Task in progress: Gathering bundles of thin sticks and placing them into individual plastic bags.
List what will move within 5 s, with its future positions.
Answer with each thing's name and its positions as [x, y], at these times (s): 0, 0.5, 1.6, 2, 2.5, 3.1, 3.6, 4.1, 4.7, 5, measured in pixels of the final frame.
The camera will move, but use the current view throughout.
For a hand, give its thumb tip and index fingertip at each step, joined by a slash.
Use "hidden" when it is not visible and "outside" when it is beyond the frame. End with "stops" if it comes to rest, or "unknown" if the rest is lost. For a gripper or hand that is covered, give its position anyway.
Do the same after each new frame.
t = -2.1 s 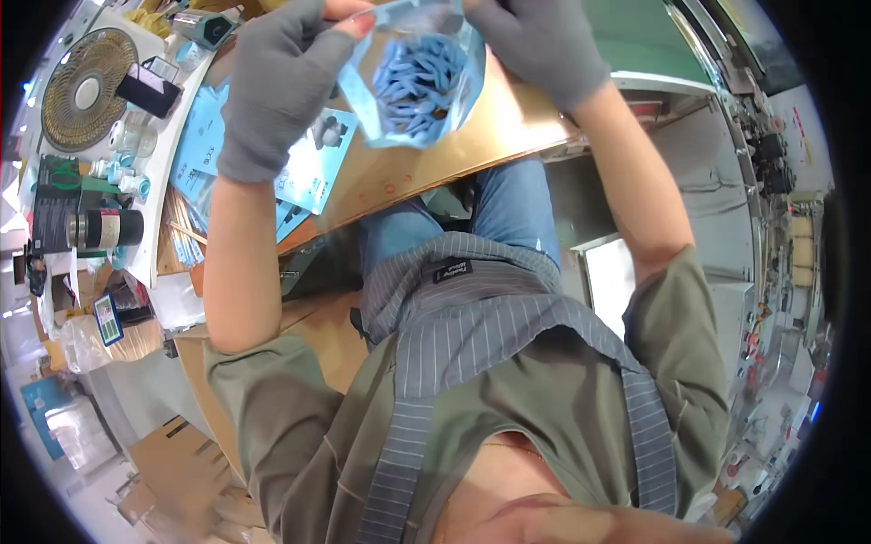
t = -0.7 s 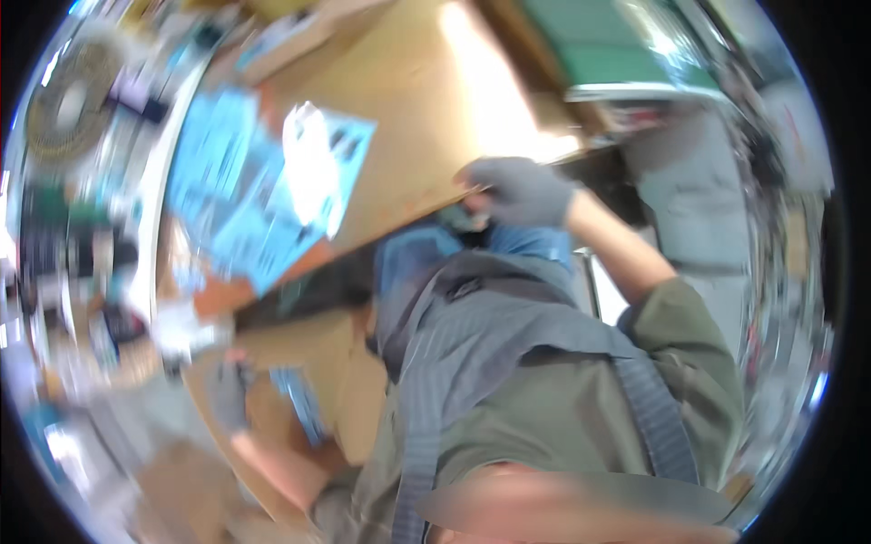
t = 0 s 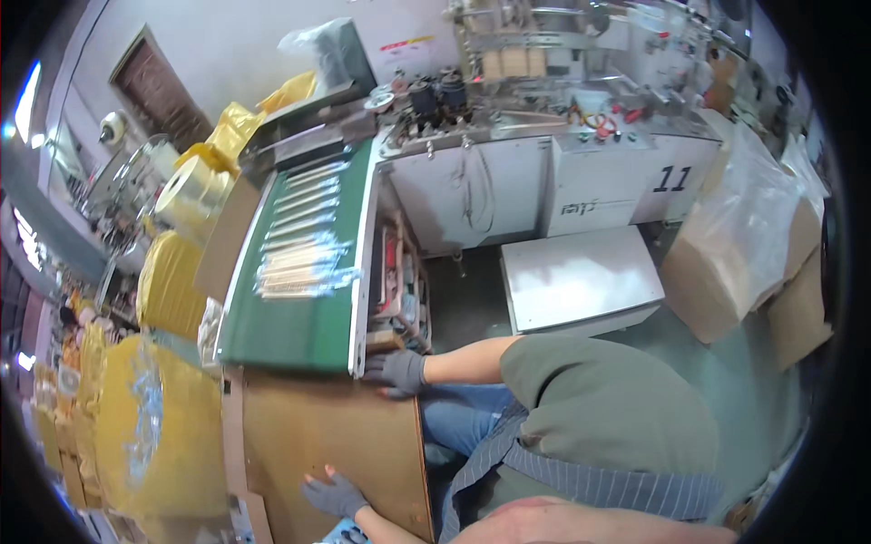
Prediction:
bundle of wrapped chopsticks: [302, 267] [302, 267] [302, 267] [302, 267] [302, 267] [302, 267] [302, 267] [302, 267] [300, 447] [312, 441]
right hand: [385, 394]/[367, 377] [385, 390]/[368, 373] [383, 389]/[367, 375] [383, 389]/[366, 374] [383, 389]/[366, 374] [384, 388]/[367, 374] [386, 388]/[370, 374] [386, 422]/[368, 415] [276, 396]/[274, 378] [294, 293]/[297, 285]

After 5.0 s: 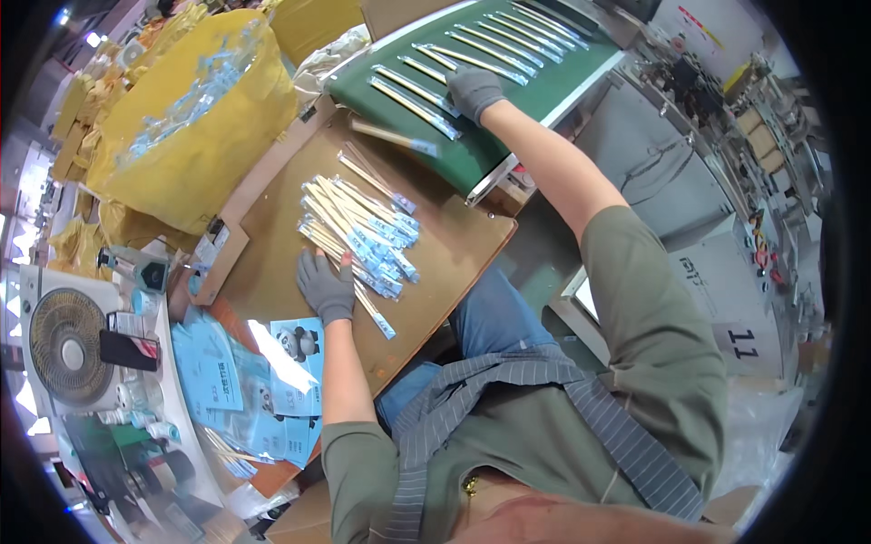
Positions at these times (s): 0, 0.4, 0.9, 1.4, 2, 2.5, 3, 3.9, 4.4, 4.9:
bundle of wrapped chopsticks: [359, 234] [359, 234] [359, 234] [359, 234] [359, 234] [359, 234] [359, 234] [356, 228] [295, 239] [437, 362]
left hand: [345, 258]/[314, 253] [324, 225]/[315, 218] [305, 246]/[318, 235] [315, 290]/[327, 286] [298, 288]/[306, 283] [321, 371]/[313, 370] [350, 305]/[320, 295] [303, 228]/[322, 226] [334, 274]/[286, 229] [403, 335]/[428, 309]
right hand: [448, 89]/[456, 86] [408, 104]/[422, 92] [366, 254]/[362, 255] [380, 312]/[368, 292] [365, 265]/[365, 239] [388, 303]/[378, 282] [442, 102]/[450, 75] [325, 204]/[355, 184] [320, 269]/[289, 200] [377, 348]/[355, 331]

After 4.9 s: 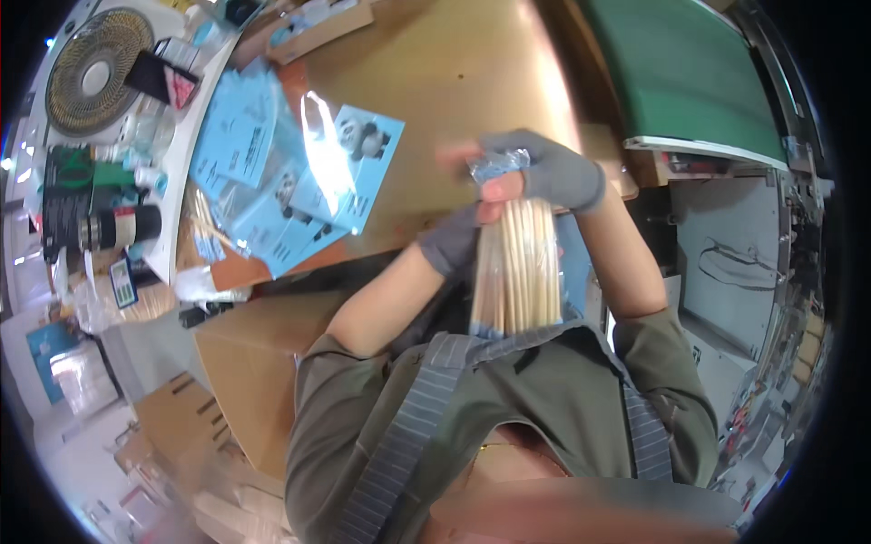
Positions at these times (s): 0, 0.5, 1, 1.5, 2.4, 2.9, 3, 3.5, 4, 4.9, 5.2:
bundle of wrapped chopsticks: [516, 256] [516, 280] [499, 274] [494, 299] [460, 126] [422, 159] [445, 212] [240, 406] [305, 369] hidden hidden
blue panda-print plastic bag: [305, 152] [316, 148] [380, 157] [426, 180] [459, 136] [415, 182] [439, 237] [252, 421] [301, 369] hidden hidden
left hand: [500, 205]/[529, 200] [375, 177]/[364, 177] [458, 196]/[445, 190] [450, 283]/[447, 266] [397, 96]/[383, 89] [287, 123]/[353, 160] [365, 177]/[408, 164] [252, 452]/[252, 436] [235, 357]/[236, 351] [421, 86]/[386, 68] [426, 85]/[391, 65]
right hand: [488, 198]/[465, 165] [495, 209]/[470, 207] [469, 202]/[449, 186] [511, 266]/[475, 257] [526, 48]/[527, 37] [485, 121]/[458, 125] [414, 239]/[392, 233] [363, 257]/[313, 200] [432, 225]/[418, 198] [510, 177]/[528, 141] [510, 177]/[530, 143]

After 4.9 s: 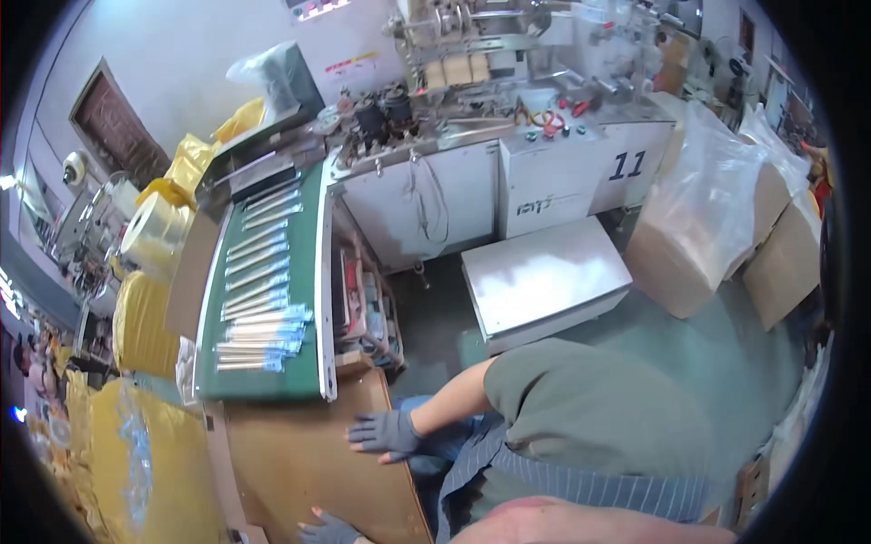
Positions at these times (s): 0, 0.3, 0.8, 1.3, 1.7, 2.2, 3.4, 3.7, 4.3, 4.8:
bundle of wrapped chopsticks: [261, 340] [261, 340] [261, 340] [261, 340] [290, 439] [302, 481] [316, 471] [305, 466] stops
left hand: [314, 504]/[298, 522] [313, 500]/[296, 517] [317, 495]/[292, 507] [311, 503]/[301, 515] [315, 477]/[298, 489] [312, 474]/[293, 489] [317, 471]/[293, 487] [313, 476]/[291, 492] stops
right hand: [385, 458]/[354, 442] [385, 456]/[357, 439] [394, 465]/[353, 437] [391, 452]/[377, 444] [331, 414]/[309, 392] [345, 463]/[331, 454] [283, 465]/[281, 451] [310, 450]/[303, 442] [372, 461]/[364, 456] [376, 464]/[381, 456]

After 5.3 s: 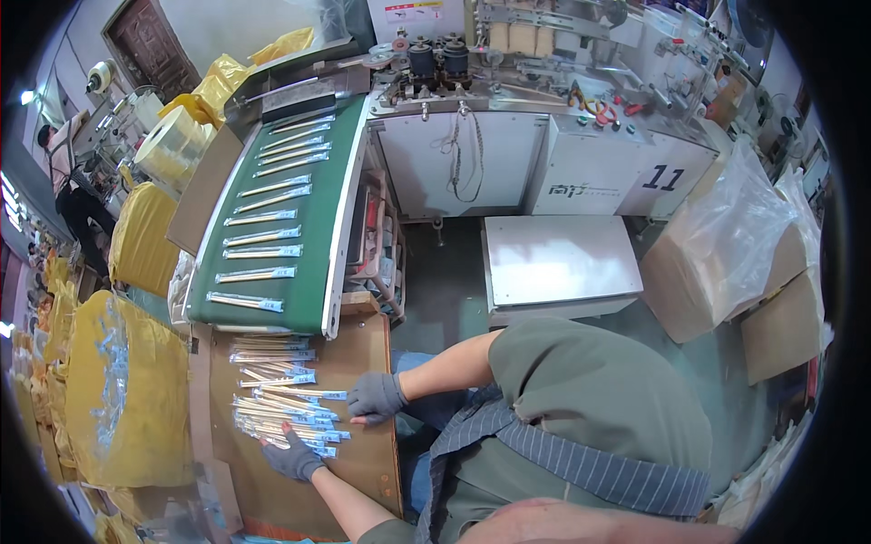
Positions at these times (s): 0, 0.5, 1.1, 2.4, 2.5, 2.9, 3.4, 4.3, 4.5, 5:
bundle of wrapped chopsticks: [287, 411] [287, 411] [287, 411] [297, 395] [297, 394] [284, 427] [308, 460] [421, 460] stops
left hand: [283, 425]/[259, 439] [282, 426]/[257, 437] [285, 423]/[260, 435] [265, 416]/[268, 429] [260, 412]/[266, 422] [254, 427]/[253, 423] [322, 459]/[286, 445] outside outside [337, 535]/[334, 537]
right hand: [356, 421]/[364, 413] [354, 422]/[362, 413] [356, 422]/[364, 412] [247, 369]/[255, 339] [249, 361]/[263, 335] [248, 433]/[250, 428] [297, 495]/[257, 465] [344, 484]/[358, 479] [346, 484]/[357, 479] [351, 494]/[351, 497]

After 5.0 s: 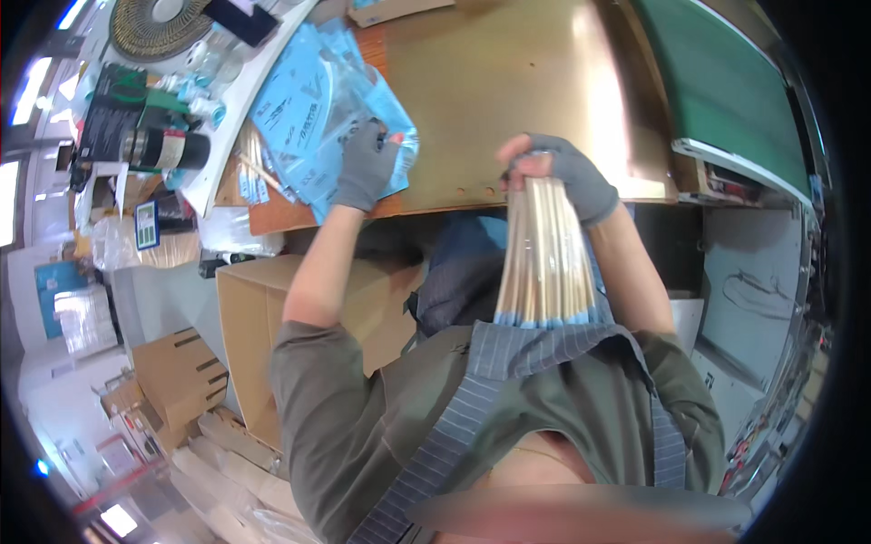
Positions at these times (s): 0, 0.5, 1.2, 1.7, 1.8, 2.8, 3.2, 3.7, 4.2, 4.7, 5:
bundle of wrapped chopsticks: [544, 248] [540, 256] [548, 236] [535, 145] [512, 213] [320, 335] hidden hidden hidden hidden hidden
blue panda-print plastic bag: [333, 120] [446, 140] [526, 200] [529, 146] [489, 241] [316, 334] hidden hidden hidden hidden hidden
left hand: [394, 136]/[387, 132] [504, 142]/[505, 139] [556, 197]/[559, 187] [407, 98]/[465, 96] [474, 174]/[508, 160] [262, 288]/[264, 285] [484, 102]/[464, 71] [475, 75]/[443, 54] stops
right hand: [524, 164]/[505, 161] [529, 171]/[505, 158] [599, 201]/[607, 190] [610, 79]/[598, 76] [490, 246]/[485, 247] [527, 187]/[511, 152] [565, 159]/[586, 133] [574, 170]/[592, 142] [568, 172]/[587, 144] [534, 190]/[554, 153] [535, 191]/[554, 154]

